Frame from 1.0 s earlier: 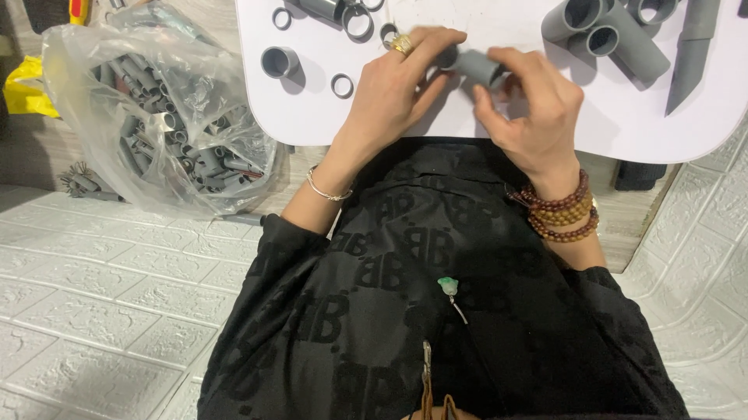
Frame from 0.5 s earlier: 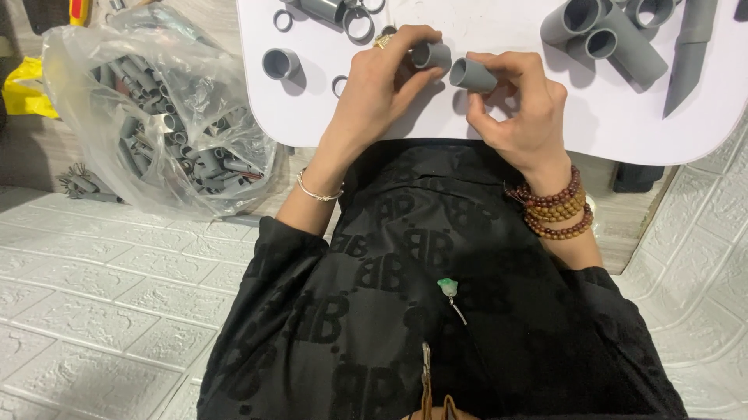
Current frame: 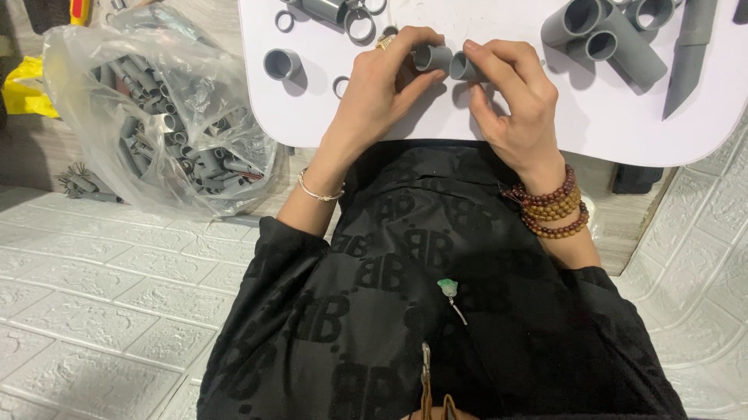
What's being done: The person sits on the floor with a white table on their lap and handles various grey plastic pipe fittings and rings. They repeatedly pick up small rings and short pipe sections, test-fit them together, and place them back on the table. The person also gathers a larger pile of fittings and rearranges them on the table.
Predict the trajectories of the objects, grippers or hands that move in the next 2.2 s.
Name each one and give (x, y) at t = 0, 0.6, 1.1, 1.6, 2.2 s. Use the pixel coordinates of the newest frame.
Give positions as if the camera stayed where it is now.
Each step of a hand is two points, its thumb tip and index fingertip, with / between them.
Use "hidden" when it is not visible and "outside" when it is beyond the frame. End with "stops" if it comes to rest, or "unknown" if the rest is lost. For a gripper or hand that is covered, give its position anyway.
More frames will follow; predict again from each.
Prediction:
right hand: (474, 86)/(467, 47) (472, 84)/(469, 43) (468, 83)/(469, 44) (466, 84)/(486, 51) (466, 84)/(492, 55)

